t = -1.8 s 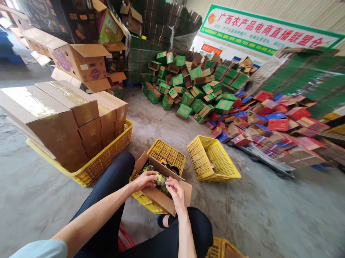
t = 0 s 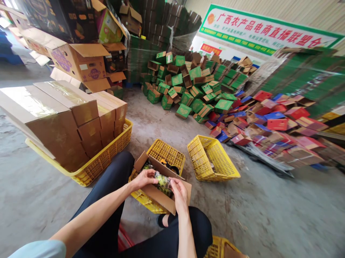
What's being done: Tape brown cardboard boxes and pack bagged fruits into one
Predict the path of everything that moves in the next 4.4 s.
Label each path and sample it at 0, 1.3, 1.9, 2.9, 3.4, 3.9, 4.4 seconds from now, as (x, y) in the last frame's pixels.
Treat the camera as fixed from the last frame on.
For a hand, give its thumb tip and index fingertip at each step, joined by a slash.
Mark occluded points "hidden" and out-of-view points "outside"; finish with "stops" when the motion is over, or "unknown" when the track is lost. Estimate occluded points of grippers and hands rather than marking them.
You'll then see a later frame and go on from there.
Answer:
yellow-green fruit in clear patterned bag: (163, 181) (163, 180) (155, 166) (149, 168) (148, 163) stops
left hand: (159, 182)/(159, 177) (158, 179)/(161, 173) (152, 165)/(154, 163) (151, 169)/(152, 164) (159, 181)/(161, 173) (159, 180)/(159, 176) (156, 177)/(160, 169)
right hand: (172, 180)/(170, 178) (170, 180)/(170, 175) (172, 178)/(170, 175) (177, 179)/(179, 180) (175, 182)/(177, 184) (171, 181)/(172, 185) (173, 180)/(173, 181)

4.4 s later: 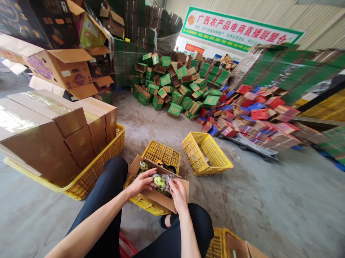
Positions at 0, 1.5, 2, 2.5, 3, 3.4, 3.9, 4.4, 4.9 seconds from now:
left hand: (153, 179)/(156, 170) (152, 173)/(149, 176) (154, 174)/(150, 177) (155, 178)/(155, 176) (154, 180)/(152, 176) (156, 184)/(155, 179) (153, 176)/(150, 182) (150, 171)/(148, 177) (152, 173)/(153, 175)
right hand: (170, 180)/(170, 181) (168, 180)/(164, 185) (169, 180)/(166, 179) (171, 181)/(168, 181) (170, 181)/(169, 178) (167, 182)/(168, 175) (167, 182)/(168, 173) (170, 181)/(170, 174) (167, 182)/(165, 183)

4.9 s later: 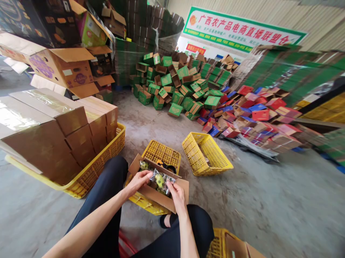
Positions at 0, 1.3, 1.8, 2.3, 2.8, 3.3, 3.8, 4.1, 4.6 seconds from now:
yellow-green fruit in clear patterned bag: (160, 180) (151, 175) (146, 174) (145, 168) stops
yellow-green fruit in clear patterned bag: hidden (166, 181) (165, 183) (167, 182) (159, 185) stops
left hand: (152, 173)/(153, 175) (151, 178)/(151, 173) (147, 181)/(147, 180) (154, 183)/(156, 172) (158, 189)/(161, 181) (158, 183)/(160, 187) (156, 177)/(153, 187) (155, 179)/(154, 188) (155, 180)/(154, 185)
right hand: (167, 181)/(165, 183) (173, 180)/(171, 177) (162, 191)/(159, 187) (172, 181)/(171, 181) (165, 183)/(167, 174) (169, 180)/(167, 182) (167, 180)/(165, 179) (164, 182)/(162, 183) (168, 181)/(165, 181)

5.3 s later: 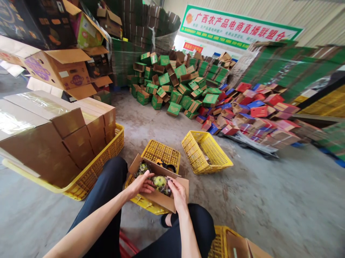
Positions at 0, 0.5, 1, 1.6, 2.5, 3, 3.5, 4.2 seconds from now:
yellow-green fruit in clear patterned bag: (160, 182) (158, 182) (159, 184) (149, 171) (143, 169) stops
yellow-green fruit in clear patterned bag: hidden hidden hidden (167, 182) (167, 183) (166, 188) (170, 185) (174, 186)
left hand: (149, 171)/(154, 174) (154, 184)/(154, 177) (155, 188)/(155, 173) (149, 176)/(151, 169) (155, 189)/(155, 185) (157, 188)/(152, 189) unknown
right hand: (169, 180)/(167, 176) (167, 184)/(164, 181) (167, 182)/(168, 176) (175, 181)/(173, 180) (174, 186)/(170, 184) (174, 191)/(171, 183) (177, 185)/(173, 183) (182, 187)/(178, 185)

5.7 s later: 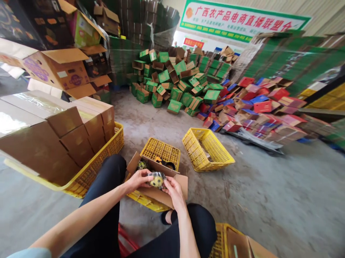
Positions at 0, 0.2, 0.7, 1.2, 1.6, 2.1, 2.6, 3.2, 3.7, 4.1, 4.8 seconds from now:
left hand: (153, 177)/(151, 176) (152, 177)/(152, 174) (151, 176)/(151, 171) (148, 168)/(152, 176) (150, 173)/(149, 174) (151, 179)/(151, 173) (151, 183)/(154, 173) (153, 183)/(155, 177) (151, 181)/(153, 176) (154, 189)/(155, 177) (152, 179)/(151, 174)
right hand: (165, 179)/(164, 177) (164, 178)/(164, 178) (164, 177)/(164, 178) (162, 183)/(162, 185) (164, 179)/(163, 179) (164, 180)/(162, 178) (164, 180)/(162, 177) (159, 183)/(160, 175) (158, 183)/(157, 180) (159, 183)/(158, 176) (164, 179)/(163, 178)

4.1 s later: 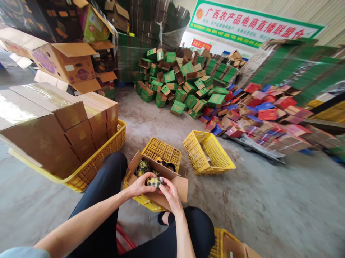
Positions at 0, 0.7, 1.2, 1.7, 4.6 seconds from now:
yellow-green fruit in clear patterned bag: (155, 182) (158, 181) (159, 182) (162, 180) (169, 180)
left hand: (156, 190)/(156, 178) (154, 180)/(153, 174) (153, 176)/(150, 177) (151, 171)/(154, 173) (165, 177)/(166, 174)
right hand: (161, 185)/(160, 177) (166, 181)/(165, 180) (168, 180)/(167, 178) (172, 180)/(170, 178) (219, 217)/(201, 223)

